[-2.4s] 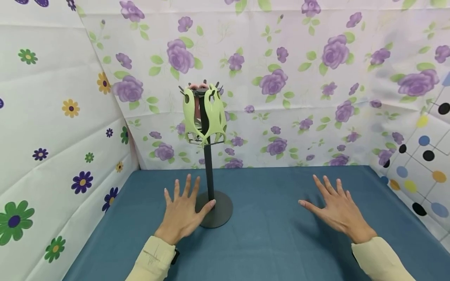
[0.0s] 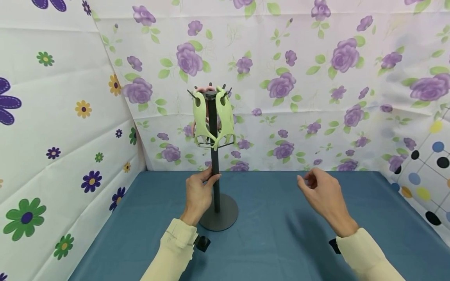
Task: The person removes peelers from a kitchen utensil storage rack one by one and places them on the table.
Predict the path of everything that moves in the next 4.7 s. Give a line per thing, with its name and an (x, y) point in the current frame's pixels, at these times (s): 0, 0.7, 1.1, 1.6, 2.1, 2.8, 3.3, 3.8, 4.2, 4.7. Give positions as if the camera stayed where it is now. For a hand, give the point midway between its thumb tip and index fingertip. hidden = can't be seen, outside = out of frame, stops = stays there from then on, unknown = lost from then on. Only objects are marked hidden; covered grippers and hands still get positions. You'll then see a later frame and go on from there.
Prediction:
right hand: (296, 179) (288, 171) (280, 168) (265, 163) (254, 158) (248, 154) (243, 152) (241, 149) (234, 146) (225, 142)

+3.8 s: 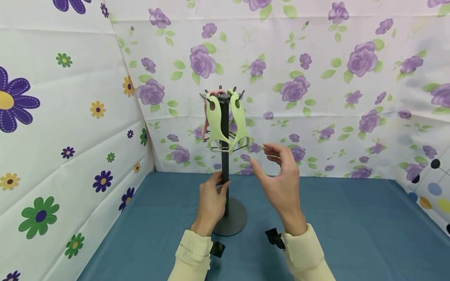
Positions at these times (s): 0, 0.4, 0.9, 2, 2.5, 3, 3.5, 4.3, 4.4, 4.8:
light green Y-shaped peeler: (239, 122) (239, 122) (239, 122) (240, 122) (241, 120) (246, 119) (260, 134) (274, 146) (275, 148) (272, 150)
right hand: (253, 152) (247, 149) (238, 146) (236, 142) (237, 141) (240, 140) (252, 153) (266, 163) stops

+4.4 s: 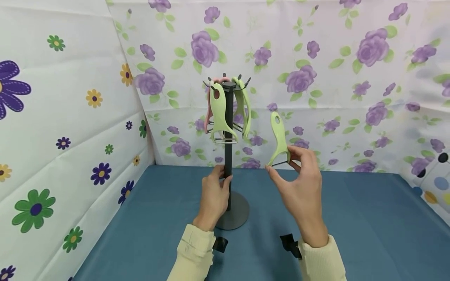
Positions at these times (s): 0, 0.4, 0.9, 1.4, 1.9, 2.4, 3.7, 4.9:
light green Y-shaped peeler: (281, 140) (277, 144) (280, 145) (282, 145) (281, 148) (278, 152) (276, 161) (272, 168)
right hand: (271, 157) (269, 159) (270, 160) (273, 160) (271, 162) (270, 166) (268, 173) (266, 179)

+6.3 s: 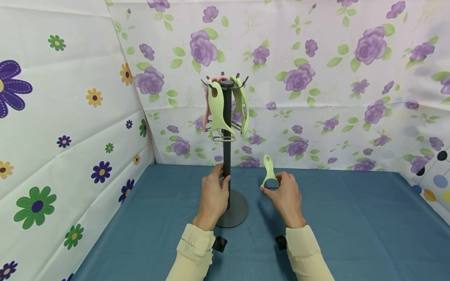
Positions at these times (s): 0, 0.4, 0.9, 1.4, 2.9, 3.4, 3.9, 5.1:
light green Y-shaped peeler: (270, 172) (270, 173) (269, 176) (270, 181) (271, 187) (271, 189) stops
right hand: (264, 182) (264, 183) (264, 186) (265, 189) (266, 196) (266, 200) (266, 201) (268, 192)

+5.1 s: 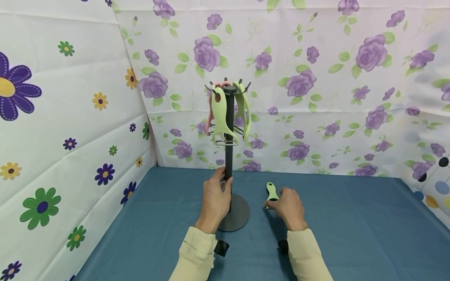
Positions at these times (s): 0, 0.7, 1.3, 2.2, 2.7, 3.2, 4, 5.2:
right hand: (269, 196) (269, 181) (268, 171) (268, 164) (266, 162) (265, 162) (263, 162) (260, 162)

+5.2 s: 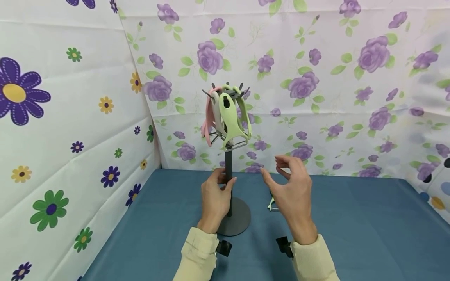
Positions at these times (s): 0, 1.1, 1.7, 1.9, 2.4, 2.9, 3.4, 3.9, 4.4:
light green Y-shaped peeler: (230, 122) (230, 122) (228, 122) (228, 122) (228, 122) (229, 120) (233, 120) (269, 133) (284, 142)
right hand: (263, 164) (243, 152) (230, 141) (229, 140) (230, 140) (230, 138) (233, 139) (260, 151) (275, 159)

